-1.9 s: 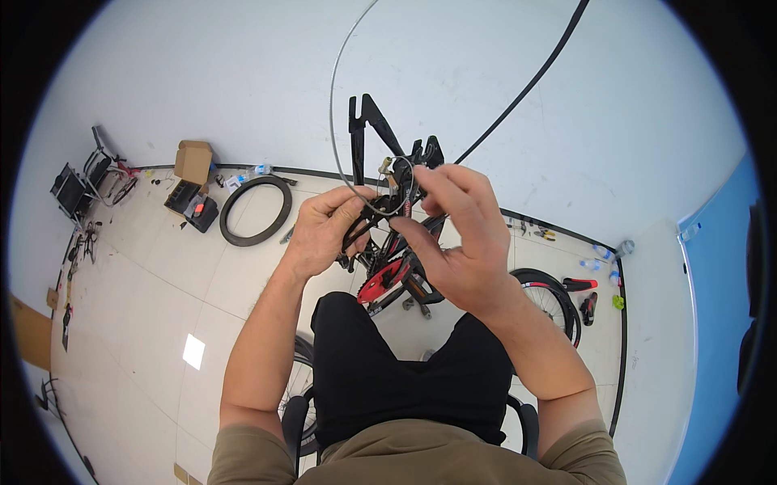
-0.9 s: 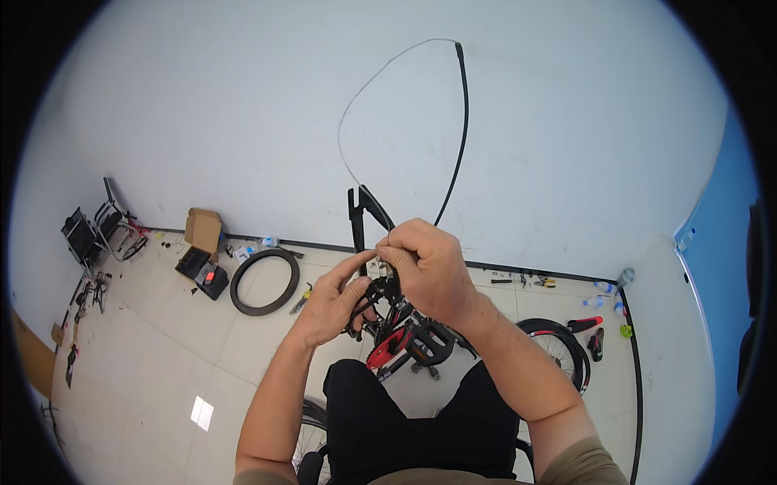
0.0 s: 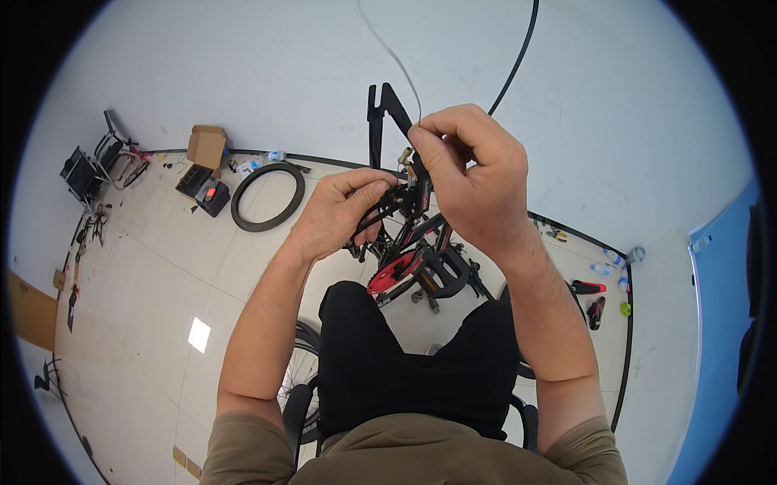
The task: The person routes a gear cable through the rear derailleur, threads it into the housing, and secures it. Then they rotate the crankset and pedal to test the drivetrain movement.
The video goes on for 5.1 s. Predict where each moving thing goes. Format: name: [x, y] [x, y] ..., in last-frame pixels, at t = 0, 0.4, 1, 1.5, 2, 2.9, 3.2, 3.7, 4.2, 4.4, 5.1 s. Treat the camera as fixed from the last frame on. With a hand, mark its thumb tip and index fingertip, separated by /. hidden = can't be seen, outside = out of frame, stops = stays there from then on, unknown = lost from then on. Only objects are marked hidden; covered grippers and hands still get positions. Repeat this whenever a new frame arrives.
black rear derailleur: [403, 198] [402, 199] [410, 189] [387, 182] [387, 183] [395, 184] [402, 184] stops
thin silver gear cable: [407, 75] [416, 80] [405, 123] [344, 118] [376, 258] [390, 289] [352, 151] [369, 311] stops
black cable housing: [524, 48] [513, 44] [488, 63] [439, 62] [473, 107] [482, 120] [497, 118] [498, 115] [502, 105] [501, 105] [497, 111]
left hand: [384, 185]/[398, 188] [387, 184]/[403, 185] [380, 180]/[394, 183] [365, 180]/[378, 176] [365, 179]/[379, 181] [390, 210]/[389, 201] [391, 209]/[394, 200] stops
right hand: [425, 139]/[426, 137] [418, 147]/[424, 153] [396, 224]/[387, 230] [377, 280]/[378, 280] [401, 329]/[399, 322] [409, 328]/[411, 328] [416, 302]/[418, 301] [430, 129]/[419, 122] [424, 119]/[412, 126] [421, 118]/[410, 124] [413, 123]/[405, 124]

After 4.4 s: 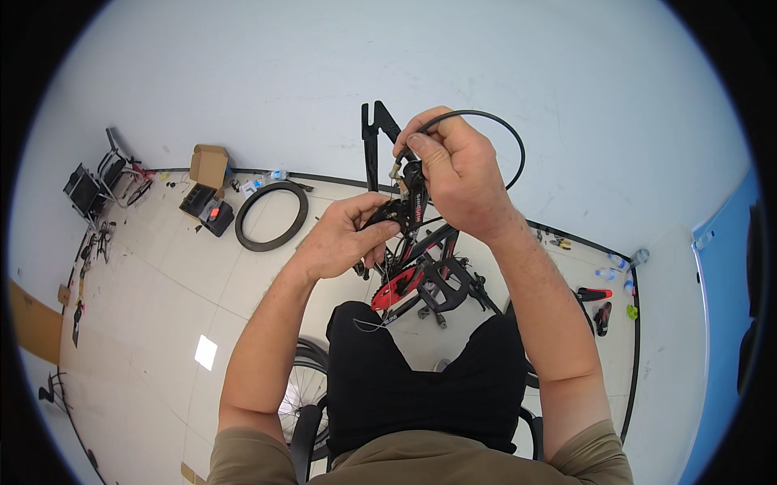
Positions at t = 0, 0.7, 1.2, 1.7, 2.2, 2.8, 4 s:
black rear derailleur: [408, 201] [406, 200] [410, 196] [382, 188] [381, 187] [391, 200] [403, 207]
thin silver gear cable: [381, 321] [381, 321] [355, 303] [346, 296] [383, 341] [366, 316] [340, 292]
black cable housing: [498, 119] [493, 125] [510, 129] stops
left hand: [395, 228]/[399, 218] [396, 223]/[398, 221] [394, 221]/[393, 225] [380, 213]/[374, 226] [376, 209]/[376, 199] [380, 219]/[385, 207] [378, 223]/[383, 193]
right hand: [419, 137]/[408, 143] [411, 141]/[403, 143] [413, 248]/[414, 237] [363, 282]/[351, 286] [399, 285]/[387, 284] [396, 252]/[385, 251] [346, 234]/[349, 238]

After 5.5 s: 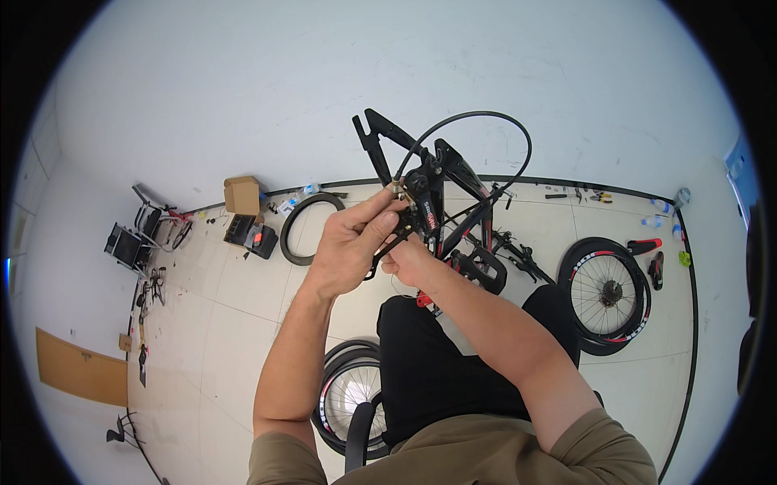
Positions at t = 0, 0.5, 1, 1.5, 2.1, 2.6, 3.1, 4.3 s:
thin silver gear cable: [396, 285] [397, 292] [398, 293] [370, 294] [338, 190] [294, 164] [281, 156] [304, 151]
black cable housing: [500, 115] [500, 115] [500, 115] [500, 115] [510, 110] [509, 102] [512, 105] [514, 109]
left hand: [393, 218]/[398, 192] [393, 216]/[393, 195] [385, 200]/[388, 199] [384, 209]/[387, 215] [391, 208]/[392, 211] [389, 196]/[377, 194] [386, 168]/[379, 162] [369, 180]/[380, 129]
right hand: [381, 229]/[383, 234] [384, 244]/[392, 246] [373, 240]/[382, 245] [421, 271]/[416, 264] [423, 147]/[422, 157] [422, 150]/[426, 165] [418, 154]/[430, 167] [417, 155]/[434, 168]

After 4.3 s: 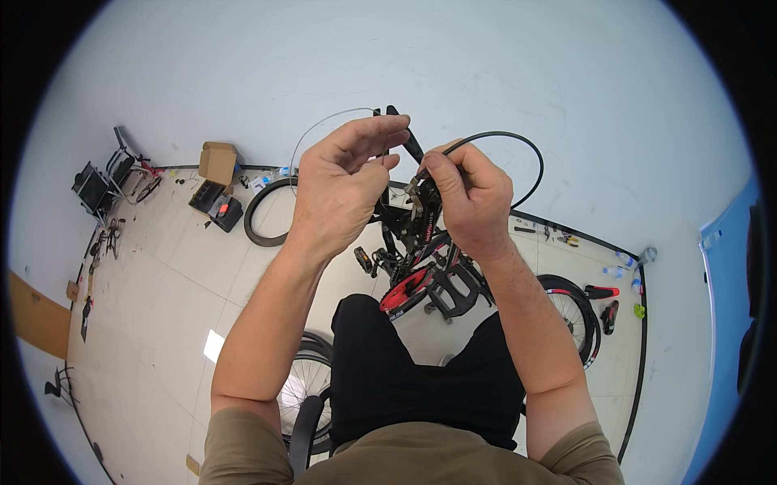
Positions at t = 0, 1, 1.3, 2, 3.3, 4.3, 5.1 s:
black rear derailleur: [419, 209] [413, 206] [414, 209] [414, 209] [407, 221] [405, 240] [409, 251]
thin silver gear cable: [318, 124] [293, 102] [292, 265] [347, 172] hidden [354, 226] [354, 226]
black cable housing: [524, 139] [530, 140] [539, 144] [538, 143] [541, 153] [534, 155] [533, 151]
left hand: [375, 169]/[399, 123] [369, 160]/[353, 121] [361, 243]/[340, 208] [369, 204]/[387, 200] [452, 170]/[437, 164] [328, 266]/[353, 247] [376, 276]/[403, 247]
right hand: [428, 158]/[439, 174] [444, 150]/[442, 169] [454, 153]/[449, 166] [455, 150]/[454, 168] [454, 155]/[452, 173] [430, 170]/[439, 186] [431, 177]/[438, 193]

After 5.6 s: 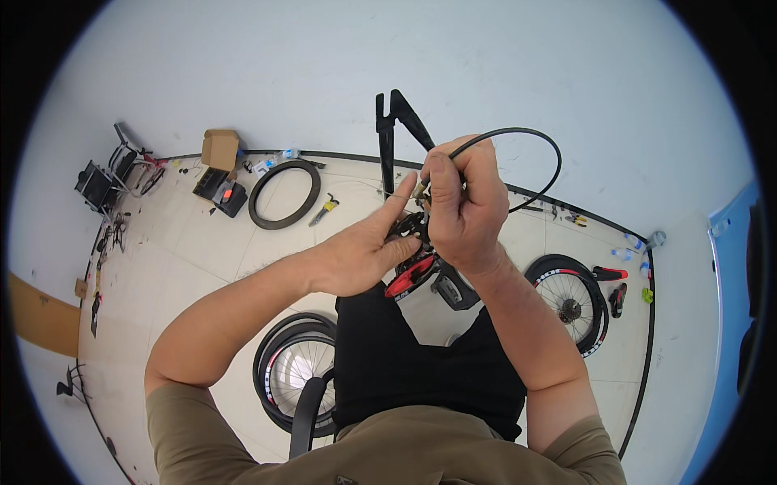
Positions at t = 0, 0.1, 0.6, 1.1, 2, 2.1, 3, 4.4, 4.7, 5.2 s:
black rear derailleur: [415, 226] [413, 225] [416, 227] [418, 227] [432, 215] [438, 213] [430, 204] [424, 209] stops
thin silver gear cable: [261, 264] [261, 264] [261, 264] [261, 264] [261, 264] [261, 264] [231, 232] [429, 78] [426, 61] [492, 77]
black cable housing: [541, 135] [541, 132] [545, 136] [547, 141] [540, 152] stops
left hand: [419, 249]/[406, 188] [420, 253]/[416, 173] [431, 266]/[430, 209] [438, 257]/[433, 152] [422, 239]/[423, 151] [425, 238]/[431, 156] [425, 204]/[442, 156] [414, 233]/[406, 155] [414, 232]/[405, 154] [412, 230]/[415, 165]
right hand: [430, 160]/[437, 175] [429, 157]/[435, 174] [432, 160]/[439, 174] [434, 162]/[439, 175] [450, 220]/[449, 201] [452, 231]/[445, 214] [295, 219]/[289, 211] [456, 98]/[440, 113] [466, 82]/[442, 95] [527, 131]/[497, 128]

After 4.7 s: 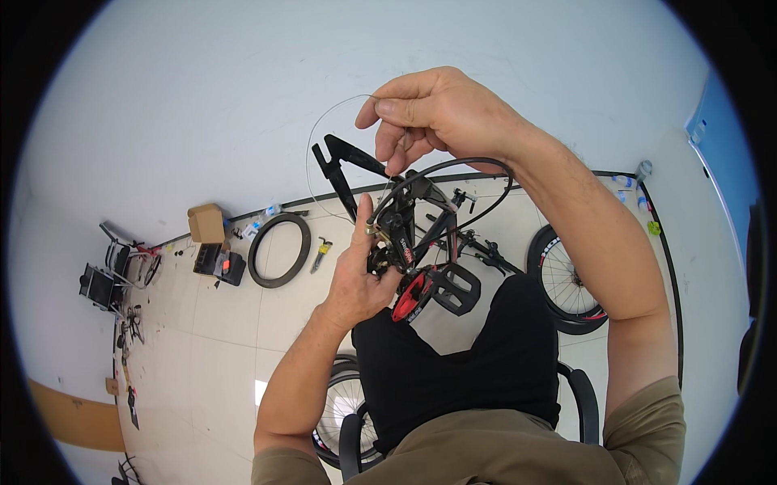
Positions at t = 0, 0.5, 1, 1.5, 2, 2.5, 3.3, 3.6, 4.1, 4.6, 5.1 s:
black rear derailleur: [393, 235] [390, 236] [378, 225] [366, 208] [362, 206] [370, 208] [369, 208] [368, 206] [383, 234] [382, 236] [396, 243]
thin silver gear cable: [334, 107] [402, 94] [472, 133] [427, 163] [454, 233] [414, 253] [420, 273] [417, 271] [406, 278] [403, 281] [417, 282]
left hand: [393, 259]/[357, 192] [392, 258]/[372, 198] [381, 253]/[390, 244] [388, 250]/[425, 231] [385, 255]/[405, 239] [389, 263]/[410, 249] [392, 260]/[418, 244] [383, 268]/[407, 258] [391, 272]/[367, 265] [395, 272]/[371, 232] [400, 273]/[415, 236]
right hand: [381, 108]/[368, 127] [459, 130]/[431, 137] [487, 190]/[454, 198] [452, 202]/[425, 216] [480, 203]/[456, 207] [432, 299]/[426, 274] [413, 308]/[405, 301] [422, 296]/[414, 290] [401, 311]/[393, 306] [397, 315]/[388, 312] [421, 309]/[411, 308]

